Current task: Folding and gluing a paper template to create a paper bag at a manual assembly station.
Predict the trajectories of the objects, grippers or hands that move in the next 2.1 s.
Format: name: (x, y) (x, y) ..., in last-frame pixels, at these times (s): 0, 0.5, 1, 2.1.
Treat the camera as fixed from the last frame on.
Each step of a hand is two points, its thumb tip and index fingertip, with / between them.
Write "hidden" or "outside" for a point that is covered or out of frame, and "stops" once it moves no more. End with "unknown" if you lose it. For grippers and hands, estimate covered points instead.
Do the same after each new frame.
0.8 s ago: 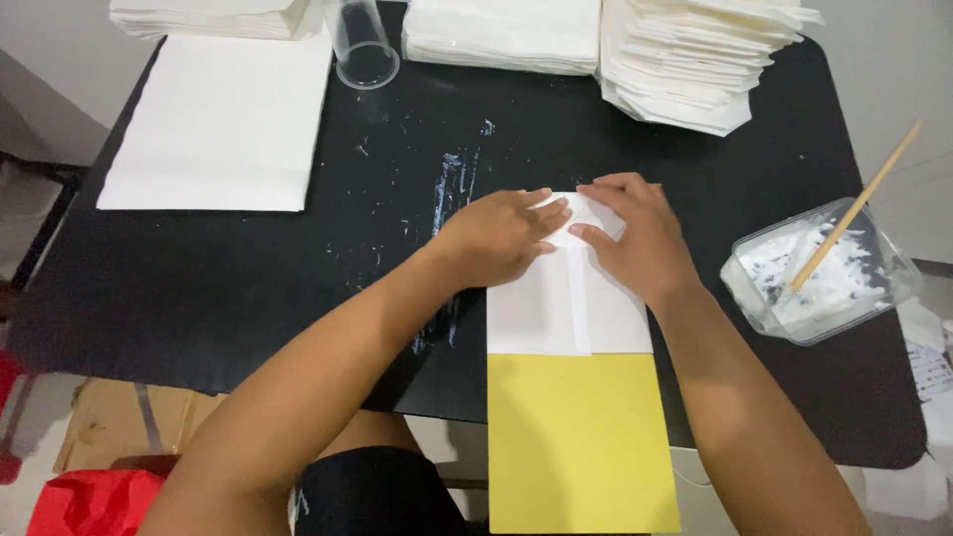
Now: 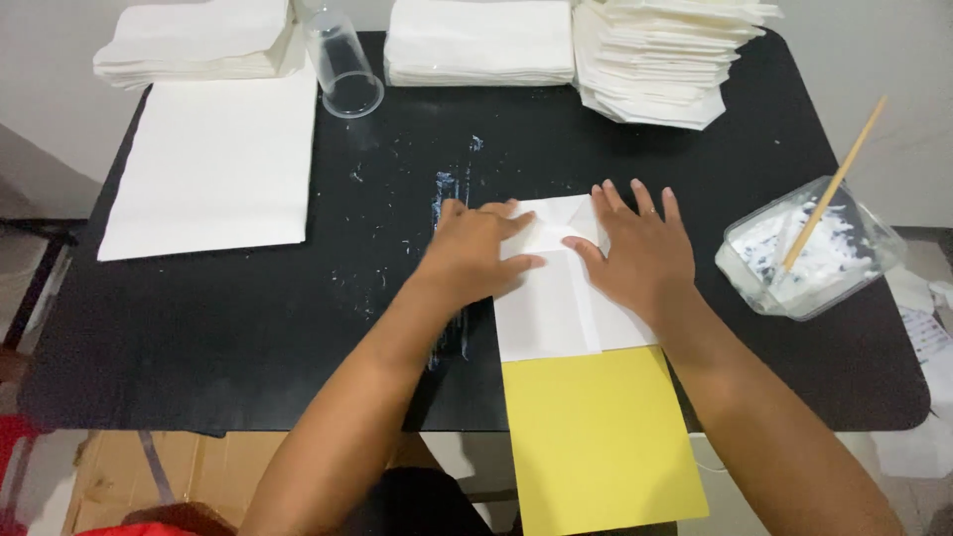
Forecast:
left hand: (538, 259)/(531, 217) (532, 281)/(532, 240) (529, 282)/(531, 238) (526, 286)/(539, 253)
right hand: (572, 237)/(590, 194) (668, 225)/(666, 230) (826, 162)/(833, 173) outside/(941, 137)

